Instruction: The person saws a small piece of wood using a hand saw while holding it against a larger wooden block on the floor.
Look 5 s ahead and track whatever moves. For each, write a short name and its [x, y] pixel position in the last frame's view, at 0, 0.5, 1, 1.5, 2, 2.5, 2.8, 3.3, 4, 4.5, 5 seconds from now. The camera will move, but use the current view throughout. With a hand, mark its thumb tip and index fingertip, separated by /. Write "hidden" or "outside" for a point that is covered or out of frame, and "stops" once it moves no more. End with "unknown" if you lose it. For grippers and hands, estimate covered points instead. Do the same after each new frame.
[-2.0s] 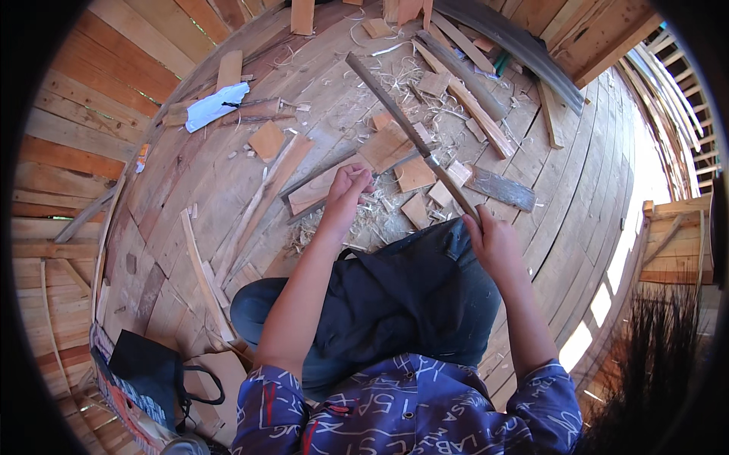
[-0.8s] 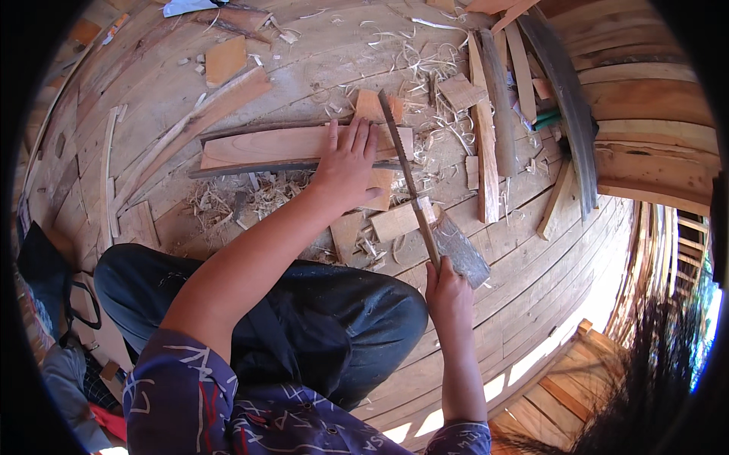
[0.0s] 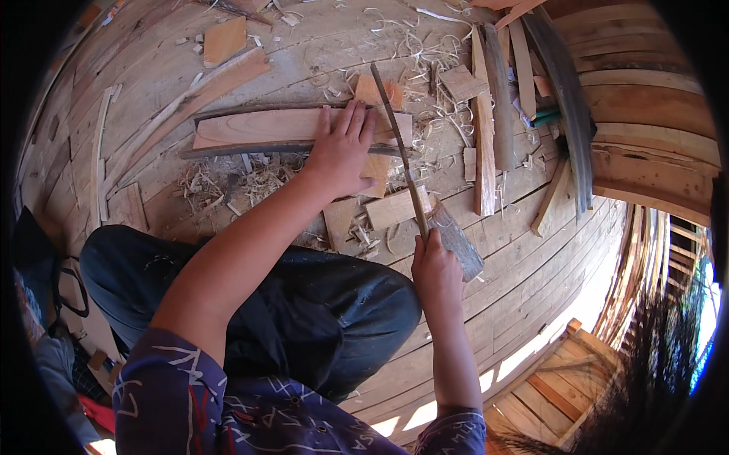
hand saw with long wooden handle: [409, 177] [407, 175] [406, 171] [415, 191] [406, 161] [416, 166] [424, 185] [417, 145] [474, 274] [403, 271] [502, 259]
small flat piece of wood: [376, 126] [374, 126] [372, 127] [371, 128] [376, 129] [377, 126] [372, 128] [365, 129] [366, 194] [232, 285] [266, 214]
left hand: [369, 178]/[369, 113] [364, 149]/[362, 106] [367, 142]/[364, 123] [368, 139]/[364, 123] [367, 138]/[365, 119] [369, 136]/[368, 120] [371, 142]/[370, 127] [372, 145]/[371, 127] [367, 155]/[371, 164] [288, 209]/[314, 230] [321, 207]/[327, 176]
right hand: [419, 238]/[429, 242] [421, 238]/[431, 245] [419, 233]/[427, 239] [428, 249]/[436, 254] [419, 227]/[429, 233] [430, 229]/[438, 233] [444, 247]/[452, 252] [428, 214]/[438, 223] [421, 335]/[424, 340] [363, 364]/[372, 353] [446, 335]/[439, 317]

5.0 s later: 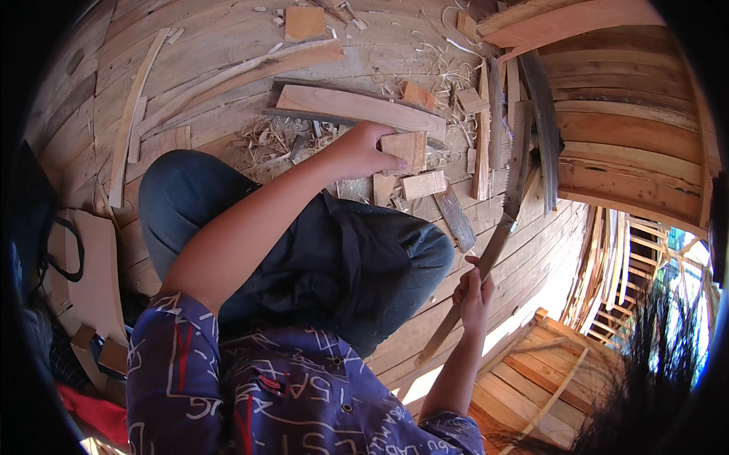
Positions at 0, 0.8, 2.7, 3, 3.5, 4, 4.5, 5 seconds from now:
hand saw with long wooden handle: [509, 213] [451, 174] [441, 144] [450, 176] [443, 144] [441, 137] [448, 161] [455, 182]
small flat piece of wood: [403, 152] [420, 106] [419, 112] stops
left hand: [403, 165]/[404, 146] [417, 118]/[415, 93] [425, 125]/[412, 102] [423, 123]/[411, 102] [430, 123]/[414, 102] stops
right hand: [474, 269]/[466, 259] [448, 211]/[440, 210] [442, 186]/[444, 186] [449, 214]/[451, 216] [442, 187]/[444, 187] [441, 183]/[444, 186] [446, 200]/[448, 202] [451, 215]/[452, 214]

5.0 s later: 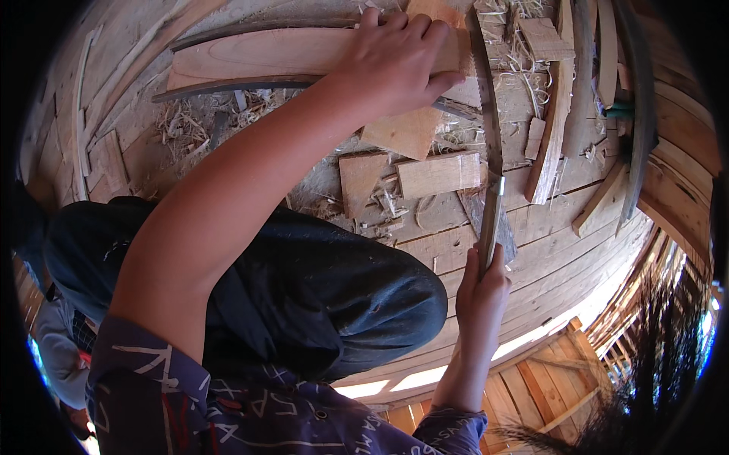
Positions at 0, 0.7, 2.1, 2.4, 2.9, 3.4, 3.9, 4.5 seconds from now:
hand saw with long wooden handle: [496, 184] [488, 94] [494, 213] [488, 104] [489, 90] [486, 91] [492, 125] [488, 121]
right hand: [473, 242]/[477, 238] [471, 189]/[477, 186] [471, 266]/[479, 257] [474, 188]/[479, 184] [477, 184]/[482, 183] [477, 183]/[482, 183] [477, 210]/[481, 207] [477, 203]/[482, 203]

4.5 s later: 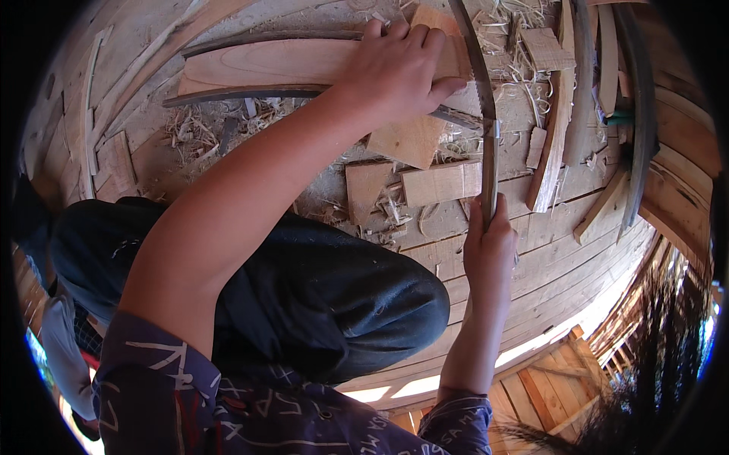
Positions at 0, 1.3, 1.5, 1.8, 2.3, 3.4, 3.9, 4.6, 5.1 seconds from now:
hand saw with long wooden handle: [490, 129] [496, 98] [504, 118] [495, 98] [491, 95] [496, 175] [503, 162] [497, 126] [497, 111]
small flat piece of wood: [449, 58] [460, 65] [467, 74] [459, 66] [459, 62] [453, 66] [453, 57] [454, 62] [457, 61]
left hand: [453, 79]/[426, 41] [459, 89]/[442, 41] [463, 95]/[445, 40] [460, 84]/[439, 27] [464, 83]/[434, 36] [455, 80]/[428, 41] [458, 77]/[430, 37] stops
right hand: [479, 209]/[484, 209] [483, 179]/[487, 177] [479, 211]/[485, 204] [475, 194]/[483, 188] [468, 191]/[477, 182] [472, 259]/[479, 244] [475, 243]/[483, 231] [478, 234]/[486, 218] [478, 219]/[487, 206]

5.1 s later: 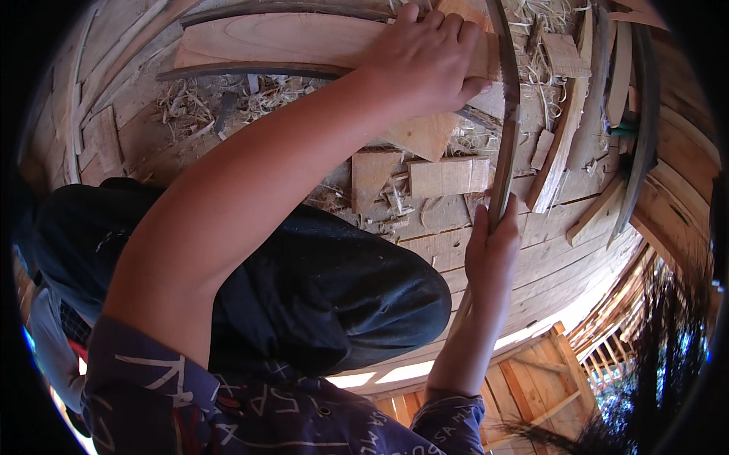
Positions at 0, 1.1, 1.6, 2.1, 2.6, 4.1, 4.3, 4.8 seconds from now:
hand saw with long wooden handle: [511, 111] [514, 97] [520, 119] [392, 261] [344, 325] [383, 308] [365, 291] [374, 282]
small flat piece of wood: [481, 57] [484, 65] [494, 79] [312, 191] [74, 199] [231, 225] [236, 224] [241, 217]
left hand: [481, 74]/[459, 30] [484, 80]/[468, 26] [488, 109]/[489, 30] [259, 199]/[251, 191] [110, 191]/[50, 227] [235, 255]/[218, 196] [236, 256]/[220, 201] [241, 247]/[217, 197]
right hand: [483, 216]/[491, 204] [471, 216]/[479, 201] [469, 241]/[481, 223] [349, 365]/[352, 353] [322, 423]/[334, 401] [333, 385]/[364, 382] [328, 379]/[359, 375] [331, 376]/[361, 372]

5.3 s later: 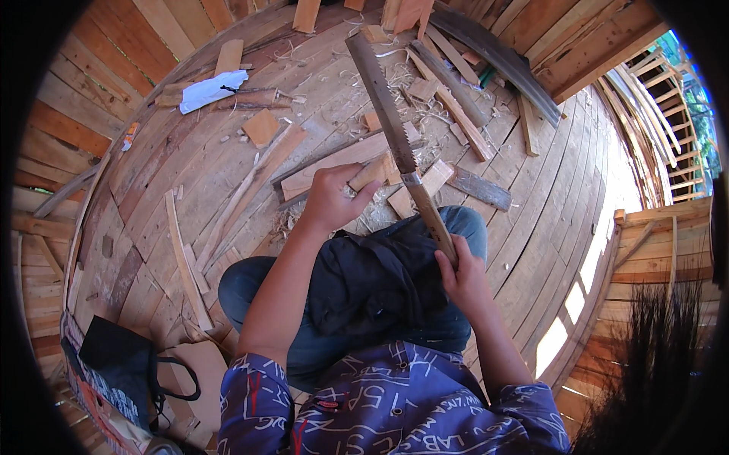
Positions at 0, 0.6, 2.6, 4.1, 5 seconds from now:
hand saw with long wooden handle: [411, 180] [412, 182] [427, 205] [430, 206] [415, 138]
small flat piece of wood: [371, 173] [372, 175] [394, 192] [397, 192] [391, 142]
left hand: [377, 184]/[365, 176] [375, 184]/[367, 177] [384, 214]/[380, 205] [386, 212]/[388, 198] [349, 216]/[336, 184]
right hand: [438, 254]/[446, 239] [444, 255]/[452, 240] [467, 277]/[475, 255] [461, 281]/[471, 262] [451, 174]/[459, 170]

